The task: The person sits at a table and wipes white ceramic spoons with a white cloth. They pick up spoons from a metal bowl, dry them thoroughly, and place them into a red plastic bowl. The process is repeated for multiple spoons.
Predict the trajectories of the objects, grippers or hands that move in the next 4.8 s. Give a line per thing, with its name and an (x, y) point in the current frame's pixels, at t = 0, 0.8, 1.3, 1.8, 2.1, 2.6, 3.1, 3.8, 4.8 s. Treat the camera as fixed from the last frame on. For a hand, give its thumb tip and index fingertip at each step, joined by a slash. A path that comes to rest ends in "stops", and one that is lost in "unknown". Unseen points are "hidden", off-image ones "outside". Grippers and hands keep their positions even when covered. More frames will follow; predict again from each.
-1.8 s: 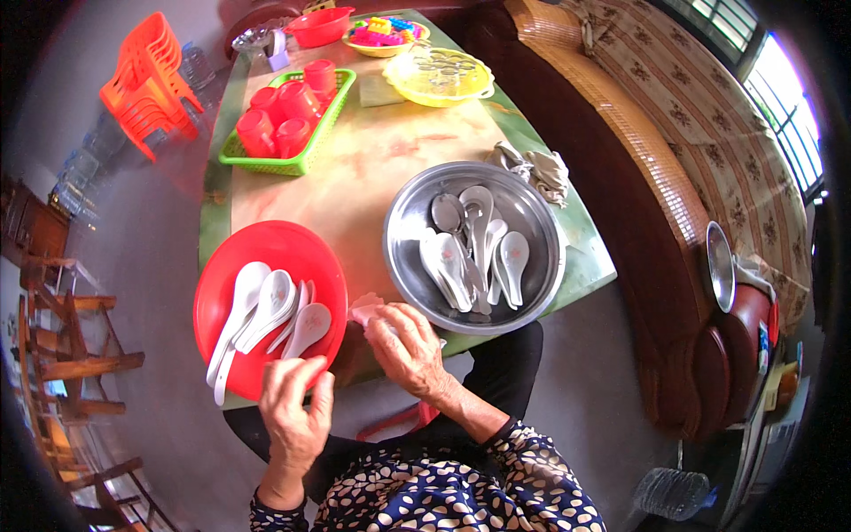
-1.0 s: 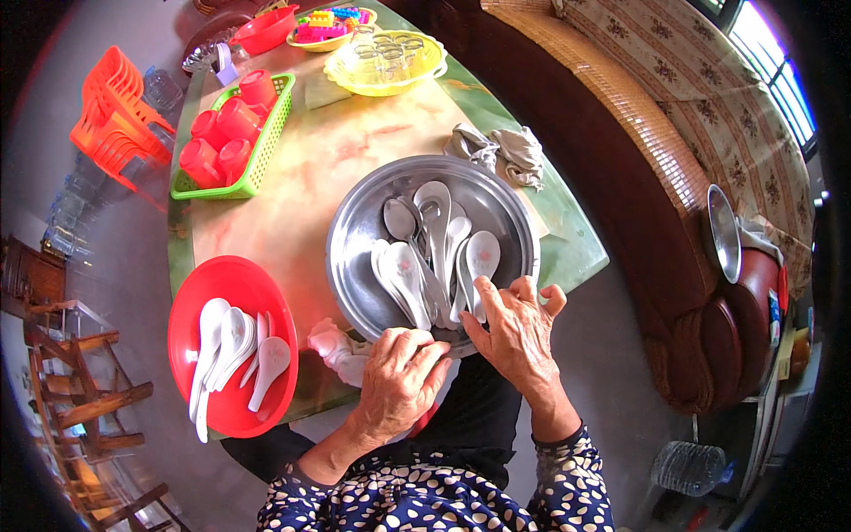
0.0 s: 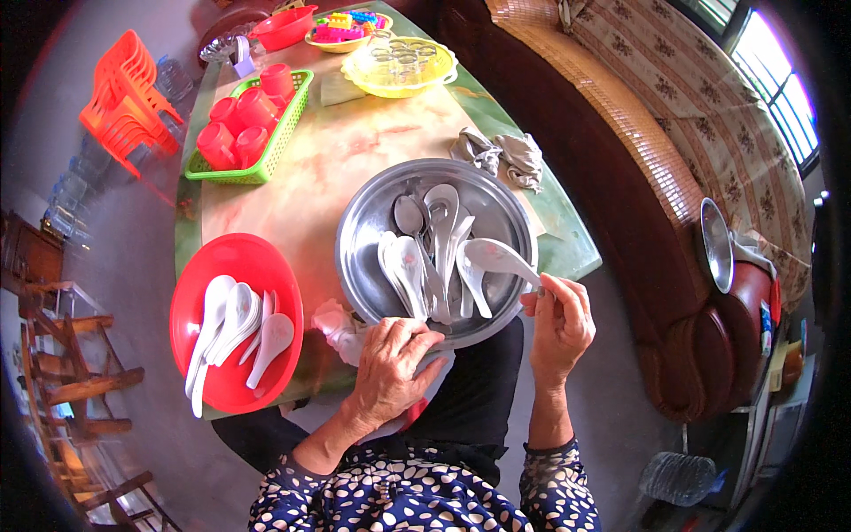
white ceramic spoon: (496, 258) (418, 301) (275, 337) (312, 352) (324, 336) (325, 357) (323, 334) (329, 349) (298, 364)
white cloth: (340, 330) (340, 330) (340, 330) (310, 355) (314, 391) (310, 336) (312, 389) (332, 410) (348, 371)
left hand: (439, 361)/(439, 340) (448, 359)/(460, 338) (285, 384)/(310, 405) (317, 393)/(332, 417) (327, 395)/(340, 411) (333, 391)/(345, 410) (324, 392)/(337, 407) (329, 401)/(338, 412) (298, 383)/(328, 400)
right hand: (544, 289)/(544, 278) (475, 351)/(476, 343) (359, 358)/(339, 331) (338, 378)/(325, 351) (339, 392)/(312, 374) (331, 363)/(314, 334) (337, 391)/(311, 377) (354, 408)/(324, 403) (362, 364)/(360, 337)

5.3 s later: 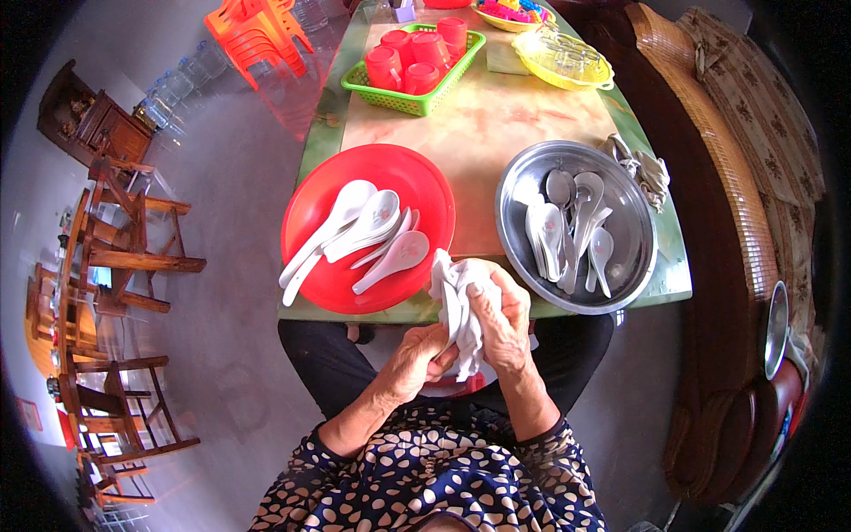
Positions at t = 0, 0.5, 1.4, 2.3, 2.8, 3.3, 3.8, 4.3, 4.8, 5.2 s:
white ceramic spoon: (448, 306) (446, 296) (443, 277) (445, 318) (433, 277) (444, 271) (441, 296) (418, 266) (415, 272) (404, 257)
white cloth: (468, 303) (461, 318) (459, 315) (463, 301) (451, 329) (446, 328) (463, 279) (411, 330) (439, 282) (423, 326)
left hand: (444, 323)/(450, 356) (442, 324)/(459, 344) (434, 320)/(436, 323) (442, 337)/(447, 325) (415, 314)/(428, 303) (425, 312)/(436, 302) (426, 328)/(439, 319) (381, 298)/(412, 296) (409, 304)/(419, 305) (394, 292)/(405, 266)
right hand: (466, 287)/(454, 272) (456, 324)/(452, 291) (449, 326)/(458, 293) (449, 309)/(459, 276) (449, 320)/(457, 294) (437, 333)/(442, 301) (457, 275)/(462, 249) (427, 336)/(408, 307) (435, 268)/(439, 244) (416, 313)/(415, 286)

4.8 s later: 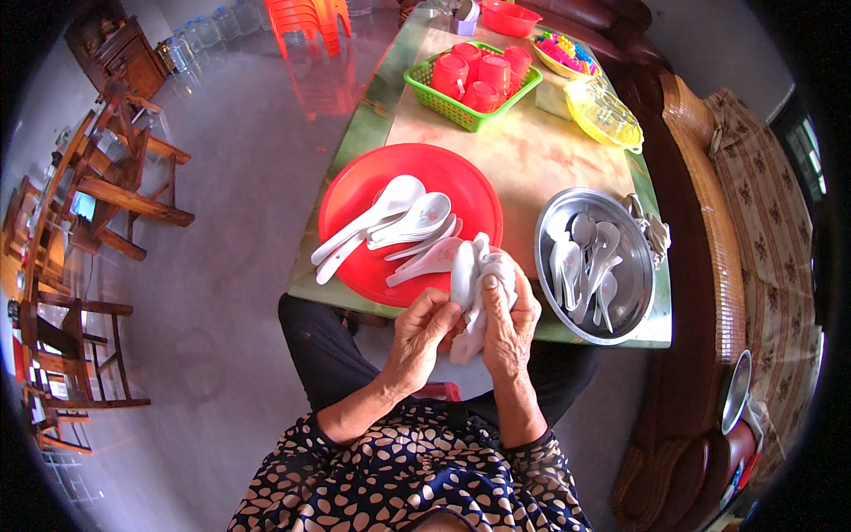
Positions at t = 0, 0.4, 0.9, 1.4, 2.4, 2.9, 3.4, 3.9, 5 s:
white ceramic spoon: (463, 277) (462, 261) (453, 260) (440, 248) (435, 261) (440, 284) (450, 271) (456, 278) (453, 270)
white cloth: (487, 290) (468, 328) (471, 330) (473, 296) (469, 313) (471, 346) (457, 299) (451, 303) (461, 304)
left hand: (452, 305)/(459, 308) (448, 291)/(458, 269) (453, 259)/(456, 228) (448, 253)/(436, 226) (453, 262)/(430, 239) (405, 251)/(450, 256) (424, 254)/(458, 257) (432, 254)/(473, 267) (424, 248)/(462, 258)
right hand: (486, 277)/(488, 256) (462, 315)/(460, 289) (456, 323)/(453, 302) (453, 313)/(484, 268) (466, 318)/(479, 286) (464, 333)/(465, 318) (459, 328)/(453, 296) (461, 331)/(453, 304) (451, 334)/(449, 298)

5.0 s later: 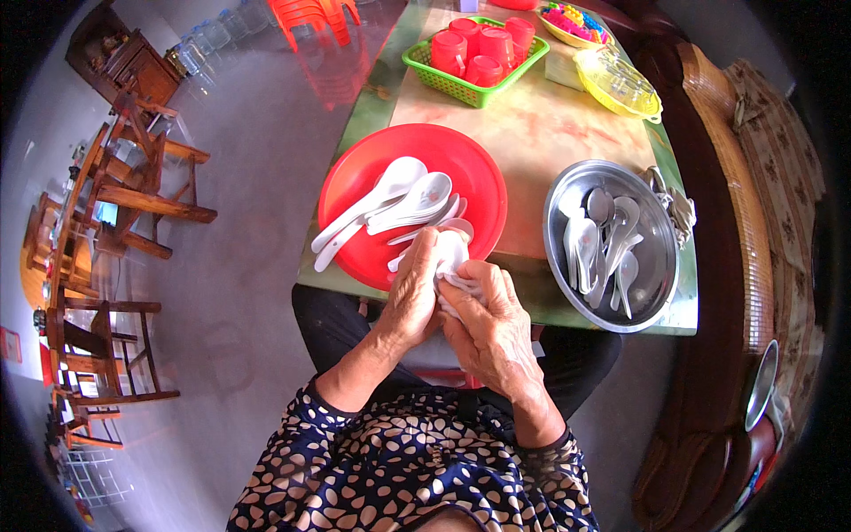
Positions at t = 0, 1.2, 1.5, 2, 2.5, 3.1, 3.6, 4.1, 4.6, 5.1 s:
white ceramic spoon: (451, 253) (437, 258) (441, 271) (444, 267) (426, 267) (453, 272) (448, 271) (445, 295) (442, 271) (461, 308)
white cloth: (459, 289) (459, 330) (492, 332) (458, 342) (493, 332) (466, 293) (443, 302) (462, 269) (447, 323) (501, 297)
left hand: (417, 231)/(461, 239) (405, 219)/(445, 227) (418, 232)/(457, 237) (421, 247)/(452, 244) (392, 232)/(432, 226) (419, 244)/(466, 253) (415, 245)/(471, 259) (430, 245)/(478, 249) (410, 232)/(459, 247) (446, 255)/(475, 258)
right hand: (450, 320)/(445, 283) (456, 347)/(451, 314) (484, 336)/(492, 297) (447, 315)/(458, 292) (490, 328)/(500, 299) (461, 317)/(458, 297) (452, 325)/(443, 301) (461, 291)/(462, 263) (448, 340)/(448, 316) (475, 297)/(481, 271)

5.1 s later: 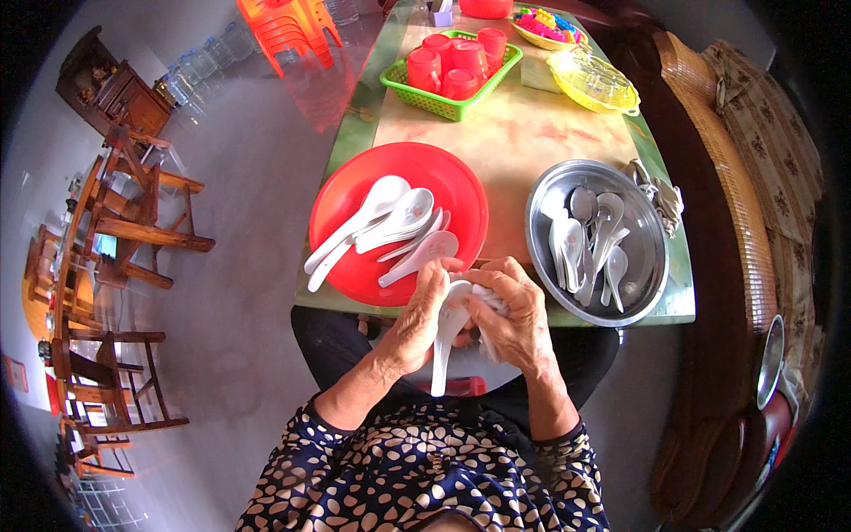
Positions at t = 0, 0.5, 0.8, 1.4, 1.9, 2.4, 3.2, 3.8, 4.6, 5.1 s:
white ceramic spoon: (452, 317) (453, 291) (455, 282) (461, 306) (463, 316) (479, 327) (422, 250) (411, 210) stops
white cloth: (488, 303) (497, 307) (472, 287) (473, 294) (486, 294) (502, 332) (491, 262) (494, 260) (498, 269) (498, 269)
left hand: (432, 267)/(462, 268) (443, 324)/(441, 358) (444, 321)/(440, 354) (449, 347)/(456, 337) (449, 350)/(455, 338) (455, 366)/(465, 349) (407, 282)/(396, 273) (414, 282)/(406, 268) (523, 315)/(533, 295) (562, 318)/(573, 303)
right hand: (463, 304)/(467, 279) (490, 284)/(496, 273) (461, 316)/(453, 292) (463, 332)/(461, 300) (481, 314)/(477, 285) (517, 294)/(493, 282) (480, 291)/(497, 252) (478, 310)/(487, 282) (606, 308)/(630, 289) (636, 308)/(639, 301)

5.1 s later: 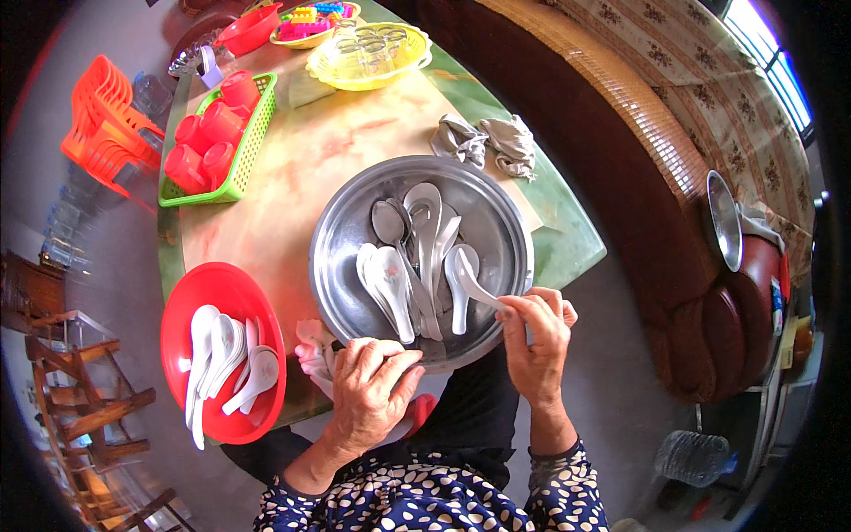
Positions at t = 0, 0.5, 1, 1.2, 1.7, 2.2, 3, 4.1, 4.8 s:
white ceramic spoon: (468, 277) (440, 290) (260, 320) (256, 360) (275, 374) (288, 368) (293, 369) (293, 405) (274, 383)
white cloth: (316, 351) (316, 351) (316, 351) (316, 351) (308, 391) (297, 397) (306, 420) (284, 386) (315, 410)
left hand: (416, 370)/(416, 355) (429, 364)/(423, 339) (272, 354)/(301, 361) (262, 389)/(288, 394) (280, 410)/(286, 386) (302, 420)/(297, 381) (296, 424)/(293, 382) (259, 418)/(314, 397) (278, 409)/(303, 396)
right hand: (505, 312)/(505, 304) (466, 354)/(467, 340) (366, 415)/(364, 397) (343, 394)/(323, 367) (333, 402)/(309, 376) (311, 412)/(281, 396) (321, 429)/(287, 412) (297, 393)/(272, 369) (322, 416)/(302, 388)

